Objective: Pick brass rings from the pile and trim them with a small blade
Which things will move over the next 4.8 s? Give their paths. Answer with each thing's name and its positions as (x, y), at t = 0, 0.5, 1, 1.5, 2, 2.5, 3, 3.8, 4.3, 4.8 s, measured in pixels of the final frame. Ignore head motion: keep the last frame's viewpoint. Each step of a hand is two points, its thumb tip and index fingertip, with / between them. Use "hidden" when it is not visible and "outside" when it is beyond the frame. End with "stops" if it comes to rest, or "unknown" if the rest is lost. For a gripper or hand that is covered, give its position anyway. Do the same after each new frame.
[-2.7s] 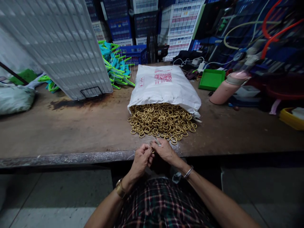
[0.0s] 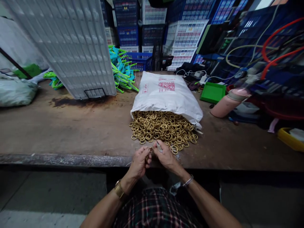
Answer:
small blade with white handle: (159, 146) (159, 147) (153, 154) (154, 146) (151, 136) (158, 141) (157, 145) (158, 147) (151, 153) (151, 153)
bunch of brass rings: hidden hidden hidden hidden (140, 166) (141, 158) hidden hidden hidden hidden
brass ring: hidden hidden hidden hidden hidden (152, 143) (150, 151) (149, 150) (147, 153) (146, 153)
left hand: (149, 147)/(150, 151) (150, 149)/(150, 155) (149, 150)/(149, 153) (148, 152)/(149, 158) (145, 154)/(145, 156) (145, 149)/(145, 150) (150, 152)/(150, 153) (147, 150)/(147, 154) (147, 150)/(146, 154) (147, 151)/(145, 156)
right hand: (154, 147)/(154, 148) (154, 146)/(156, 151) (156, 157)/(151, 154) (156, 148)/(155, 146) (152, 136)/(153, 135) (154, 141)/(154, 144) (151, 147)/(151, 151) (152, 146)/(152, 152) (153, 156)/(148, 153) (154, 157)/(149, 154)

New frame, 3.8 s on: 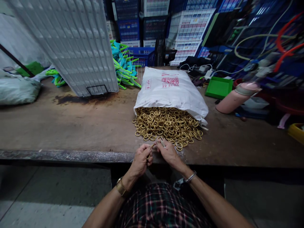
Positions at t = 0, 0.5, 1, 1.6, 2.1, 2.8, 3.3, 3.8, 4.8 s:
small blade with white handle: (162, 143) (155, 149) (155, 149) (154, 149) (152, 142) (153, 139) (167, 145) (168, 144) (169, 149)
brass ring: (153, 146) (152, 149) (151, 149) (150, 150) (146, 154) hidden hidden hidden hidden
brass ring: hidden hidden hidden hidden hidden hidden (160, 147) (161, 152) (163, 153)
left hand: (152, 146)/(151, 150) (152, 146)/(151, 150) (151, 147)/(149, 152) (150, 148)/(149, 154) (145, 152)/(146, 157) (142, 152)/(143, 154) (152, 155)/(150, 153) (161, 151)/(161, 148) (164, 154)/(162, 159)
right hand: (157, 142)/(157, 149) (157, 152)/(152, 149) (158, 153)/(153, 150) (157, 154)/(152, 150) (154, 143)/(153, 139) (155, 141)/(153, 139) (160, 147)/(161, 149) (161, 149)/(162, 149) (162, 149)/(164, 156)

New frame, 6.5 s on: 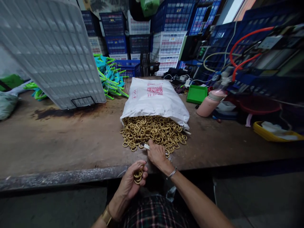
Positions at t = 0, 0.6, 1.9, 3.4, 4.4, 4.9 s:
small blade with white handle: (146, 146) (152, 154) (151, 160) (148, 152) (153, 159) (155, 165)
brass ring: hidden (144, 156) (145, 162) hidden hidden hidden
brass ring: hidden hidden hidden hidden (145, 166) (148, 174)
left hand: (141, 163)/(144, 163) (139, 159)/(138, 159) (144, 162)/(144, 167) (152, 178)/(153, 180) (147, 168)/(147, 170) (147, 177)/(150, 179)
right hand: (150, 148)/(149, 145) (147, 153)/(147, 153) (148, 159)/(148, 163) (154, 155)/(151, 152) (146, 162)/(149, 169) (148, 168)/(149, 173)

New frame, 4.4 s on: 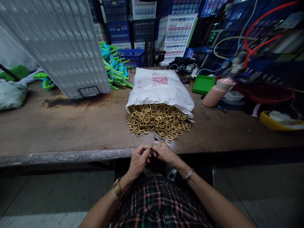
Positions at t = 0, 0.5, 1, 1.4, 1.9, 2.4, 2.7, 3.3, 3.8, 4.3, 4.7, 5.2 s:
small blade with white handle: (157, 142) (160, 147) (158, 155) (156, 154) (163, 139) (165, 136) (164, 142) (163, 141) (159, 145) (155, 147) (158, 140) (159, 134)
brass ring: (150, 148) (153, 154) (153, 156) (153, 155) (154, 158) (149, 156) hidden hidden hidden hidden hidden hidden
brass ring: hidden hidden hidden hidden hidden (161, 137) (158, 140) (157, 145) (157, 143) (153, 145) (153, 146) (149, 153)
left hand: (152, 148)/(152, 151) (153, 155)/(155, 158) (153, 155)/(154, 159) (153, 154)/(152, 159) (154, 154)/(159, 160) (150, 147)/(151, 152) (157, 141)/(155, 140) (158, 143)/(158, 147) (156, 141)/(156, 147) (154, 143)/(154, 150) (153, 144)/(155, 151) (149, 146)/(152, 148)
right hand: (151, 144)/(153, 151) (153, 150)/(154, 154) (159, 157)/(155, 158) (159, 158)/(153, 157) (164, 141)/(162, 139) (166, 137)/(165, 136) (160, 141)/(159, 144) (158, 140)/(159, 147) (158, 146)/(156, 148) (159, 150)/(154, 148) (160, 143)/(158, 141) (163, 137)/(160, 135)

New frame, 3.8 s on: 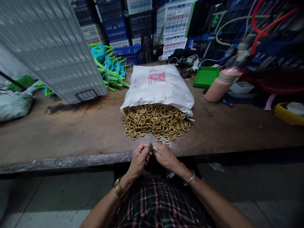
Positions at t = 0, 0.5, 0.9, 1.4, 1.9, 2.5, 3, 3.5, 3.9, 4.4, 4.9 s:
small blade with white handle: (155, 148) (152, 150) (155, 142) (155, 136) (158, 137) (152, 142) (152, 142) (150, 149) (149, 150) (158, 137) (157, 136)
brass ring: (151, 147) (147, 150) (145, 152) (142, 158) hidden hidden hidden hidden hidden hidden hidden
brass ring: hidden hidden hidden hidden (149, 141) (145, 147) (146, 149) (145, 148) (143, 150) hidden hidden
left hand: (149, 146)/(150, 151) (147, 148)/(148, 154) (144, 149)/(148, 157) (142, 151)/(146, 153) (144, 146)/(144, 144) (146, 147)/(146, 152) (144, 147)/(147, 153) (143, 146)/(145, 152) (143, 148)/(143, 154) (142, 148)/(145, 154) (141, 150)/(144, 150)
right hand: (154, 149)/(152, 152) (155, 154)/(151, 151) (157, 145)/(155, 143) (160, 139)/(157, 137) (152, 138)/(153, 143) (146, 144)/(150, 149) (146, 143)/(148, 149) (152, 152)/(149, 151) (152, 154)/(148, 151) (158, 138)/(160, 137) (158, 136)/(161, 134)

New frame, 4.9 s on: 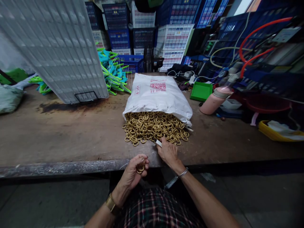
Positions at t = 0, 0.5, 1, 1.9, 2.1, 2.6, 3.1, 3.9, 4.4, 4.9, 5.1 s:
small blade with white handle: (158, 143) (158, 146) (153, 151) (152, 156) (148, 157) (149, 156) (160, 147) (154, 154) (153, 149) stops
brass ring: hidden (152, 146) (145, 154) (146, 154) (144, 157) (144, 156) (140, 158) hidden hidden hidden hidden
left hand: (144, 158)/(146, 157) (144, 152)/(144, 154) (145, 152)/(145, 155) (142, 154)/(143, 157) (142, 154)/(143, 158) (143, 155)/(142, 161) (139, 152)/(141, 158) (143, 152)/(144, 155) (148, 156)/(147, 160) (146, 155)/(147, 159) (145, 155)/(146, 159)
right hand: (159, 144)/(161, 141) (157, 147)/(155, 145) (147, 150)/(147, 154) (149, 155)/(147, 159) (150, 160)/(145, 159) (150, 159)/(146, 161) (161, 149)/(161, 146) (153, 155)/(150, 152) (148, 150)/(151, 157) stops

